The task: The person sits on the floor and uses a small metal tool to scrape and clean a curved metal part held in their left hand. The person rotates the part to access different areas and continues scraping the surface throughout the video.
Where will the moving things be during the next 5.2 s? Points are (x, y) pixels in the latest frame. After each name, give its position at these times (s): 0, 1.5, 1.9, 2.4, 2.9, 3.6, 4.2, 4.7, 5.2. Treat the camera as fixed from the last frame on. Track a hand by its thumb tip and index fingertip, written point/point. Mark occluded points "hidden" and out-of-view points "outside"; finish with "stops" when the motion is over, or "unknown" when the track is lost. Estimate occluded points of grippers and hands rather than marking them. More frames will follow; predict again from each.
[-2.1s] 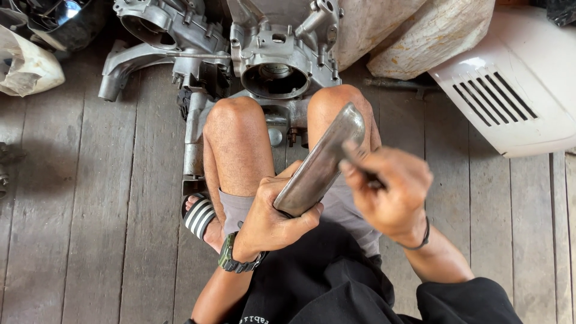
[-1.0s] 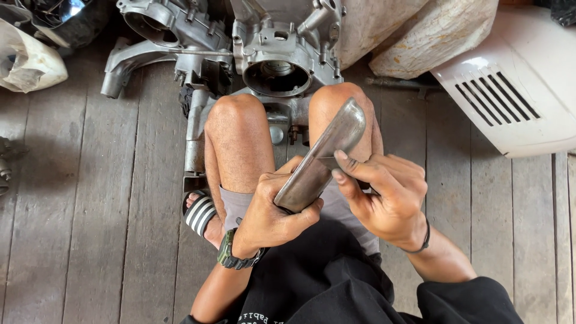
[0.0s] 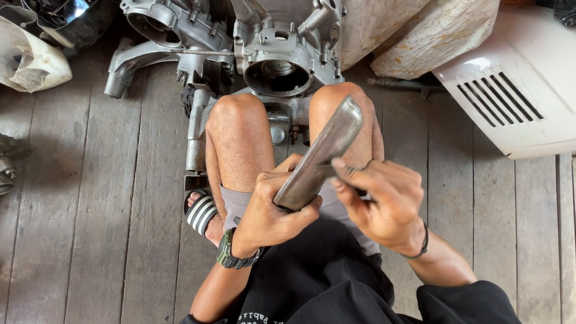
curved silver metal cover: (319, 155) (315, 152) (316, 153) (314, 153) (308, 151) (299, 139) (303, 143) (294, 140) (290, 137)
small dark metal scraper blade: (335, 174) (331, 173) (361, 163) (352, 162) (344, 162) (334, 174) (343, 158) (336, 157) (336, 174)
left hand: (318, 198)/(306, 206) (312, 200)/(301, 206) (313, 203)/(305, 203) (316, 190)/(308, 180) (310, 185)/(297, 168) (298, 163)/(284, 142) (279, 148)/(293, 145) (283, 150)/(276, 138) (287, 156)/(276, 140)
right hand: (335, 180)/(334, 170) (332, 176)/(332, 164) (352, 159)/(355, 152) (343, 166)/(347, 159) (341, 166)/(344, 157) (330, 178)/(329, 167) (340, 158)/(341, 146) (336, 160)/(335, 151) (325, 174)/(329, 171)

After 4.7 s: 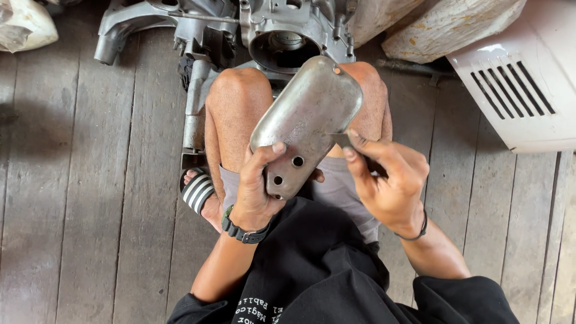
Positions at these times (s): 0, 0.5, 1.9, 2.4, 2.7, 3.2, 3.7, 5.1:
curved silver metal cover: (306, 124) (303, 122) (309, 132) (304, 124) (303, 125) (303, 127) (299, 125) (363, 125)
small dark metal scraper blade: (351, 146) (349, 165) (371, 140) (348, 149) (346, 166) (326, 168) (324, 165) (393, 169)
left hand: (295, 135)/(286, 121) (299, 142)/(286, 123) (284, 145)/(282, 131) (295, 143)/(283, 124) (299, 149)/(285, 125) (301, 157)/(286, 128) (305, 165)/(290, 129) (340, 164)/(345, 143)
right hand: (351, 149)/(350, 139) (337, 163)/(341, 160) (360, 136)/(363, 136) (346, 152)/(346, 145) (329, 167)/(331, 163) (326, 173)/(325, 163) (323, 167)/(323, 158) (390, 171)/(406, 168)

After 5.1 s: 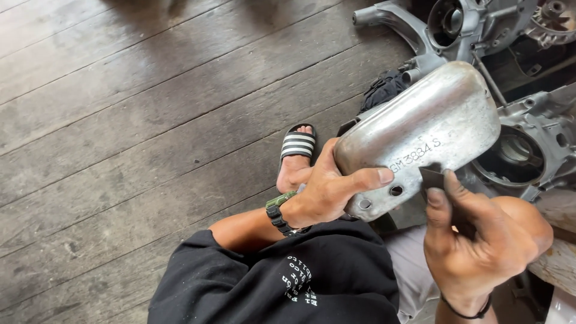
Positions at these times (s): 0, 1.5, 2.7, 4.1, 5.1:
curved silver metal cover: (419, 137) (324, 124) (329, 125) (343, 146) (344, 142)
small dark metal scraper blade: (439, 187) (349, 175) (369, 171) (365, 189) (351, 199)
left hand: (388, 174)/(392, 152) (307, 165)/(300, 127) (310, 145)/(311, 132) (313, 152)/(333, 147) (316, 153)/(327, 151)
right hand: (437, 189)/(452, 188) (348, 187)/(351, 168) (358, 170)/(361, 158) (359, 197)/(357, 181) (353, 204)/(348, 188)

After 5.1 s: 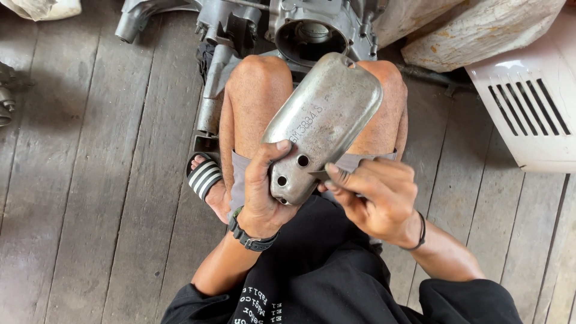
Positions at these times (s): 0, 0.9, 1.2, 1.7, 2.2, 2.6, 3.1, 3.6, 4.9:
curved silver metal cover: (320, 124) (308, 117) (302, 112) (302, 113) (307, 118) (304, 115) (306, 116) (311, 120) (312, 121)
small dark metal scraper blade: (329, 179) (338, 163) (351, 158) (353, 163) (346, 163) (353, 148) (344, 150) (349, 132) (354, 150)
left hand: (292, 136)/(305, 135) (293, 147)/(279, 118) (291, 148)/(276, 111) (292, 154)/(272, 113) (298, 159)/(282, 118) (296, 159)/(283, 122) (299, 160)/(287, 122) (302, 160)/(301, 127) (310, 166)/(304, 139)
right hand: (332, 184)/(327, 168) (335, 167)/(337, 159) (349, 160)/(348, 151) (345, 162)/(346, 158) (335, 167)/(342, 168) (343, 149)/(347, 146) (339, 155)/(344, 149) (352, 132)/(360, 128) (344, 149)/(354, 139)

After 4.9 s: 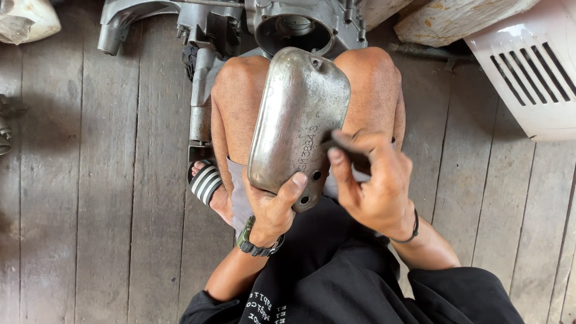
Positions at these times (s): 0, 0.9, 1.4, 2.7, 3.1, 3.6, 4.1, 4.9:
curved silver metal cover: (299, 126) (299, 126) (306, 128) (312, 132) stops
left hand: (301, 174)/(292, 144) (300, 172)/(290, 139) (302, 174)/(292, 141) (310, 173)/(298, 157) (313, 172)/(301, 157) (314, 173)/(297, 156) (311, 173)/(293, 158) (312, 172)/(292, 158)
right hand: (334, 153)/(344, 141) (337, 146)/(348, 142) (339, 156)/(350, 151) (342, 154)/(346, 150) (343, 156)/(347, 150) (352, 146)/(354, 141) (349, 152)/(353, 147) (348, 154)/(349, 149)

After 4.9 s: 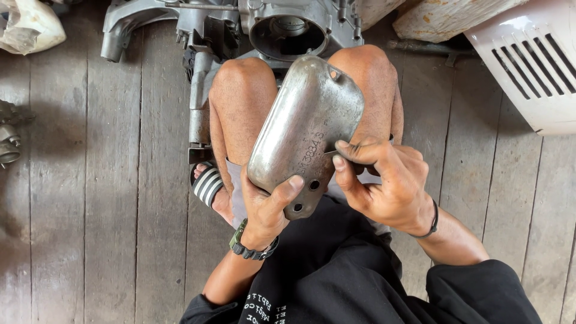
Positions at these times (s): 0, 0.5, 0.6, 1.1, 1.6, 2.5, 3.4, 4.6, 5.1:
small dark metal scraper blade: (344, 157) (345, 153) (342, 156) (345, 154) (345, 154) (344, 156) (344, 156) (341, 160) (332, 164)
right hand: (339, 153)/(340, 147) (338, 148)/(341, 143) (337, 154)/(340, 148) (337, 151)/(340, 146) (340, 152)/(343, 147) (338, 153)/(343, 148) (336, 153)/(339, 147) (329, 161)/(339, 157) (329, 165)/(328, 160)

